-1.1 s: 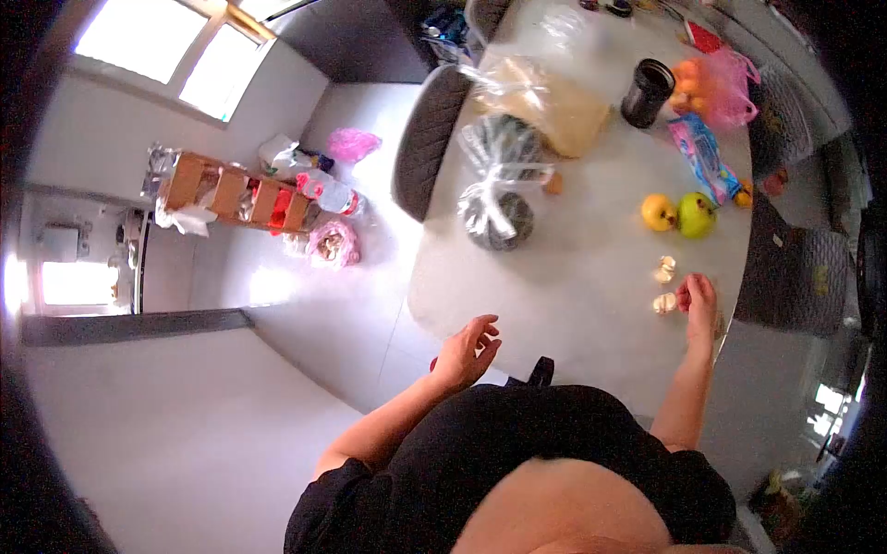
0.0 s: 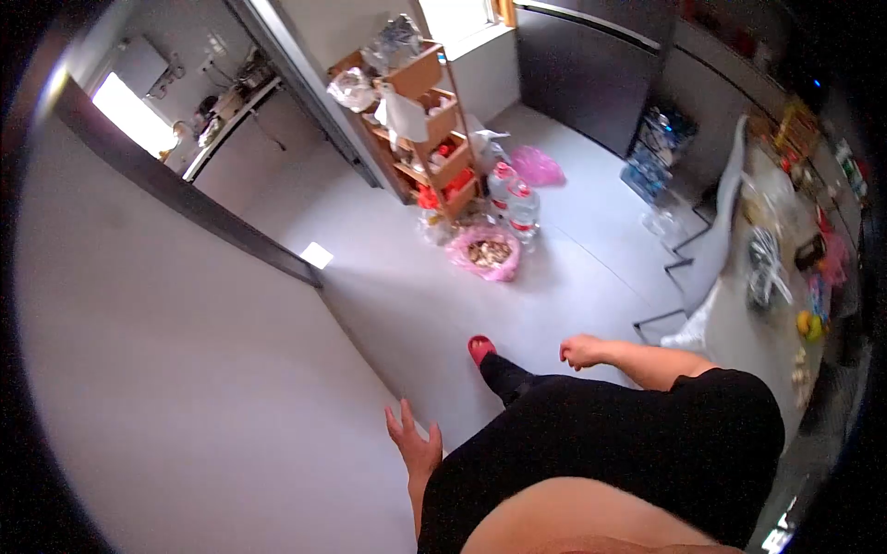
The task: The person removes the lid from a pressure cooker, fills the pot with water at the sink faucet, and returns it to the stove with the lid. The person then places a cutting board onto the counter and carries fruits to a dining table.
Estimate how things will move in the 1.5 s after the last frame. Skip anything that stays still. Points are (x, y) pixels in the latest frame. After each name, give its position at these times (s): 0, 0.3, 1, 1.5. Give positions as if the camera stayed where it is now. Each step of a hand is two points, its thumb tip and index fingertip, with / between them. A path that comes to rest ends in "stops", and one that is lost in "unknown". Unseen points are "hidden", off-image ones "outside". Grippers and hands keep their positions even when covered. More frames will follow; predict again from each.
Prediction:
left hand: (430, 425)/(406, 407) (376, 392)/(357, 383) (298, 292)/(297, 301) (257, 192)/(257, 200)
right hand: (565, 357)/(563, 361) (474, 311)/(471, 303) (350, 202)/(354, 208) (267, 128)/(272, 130)

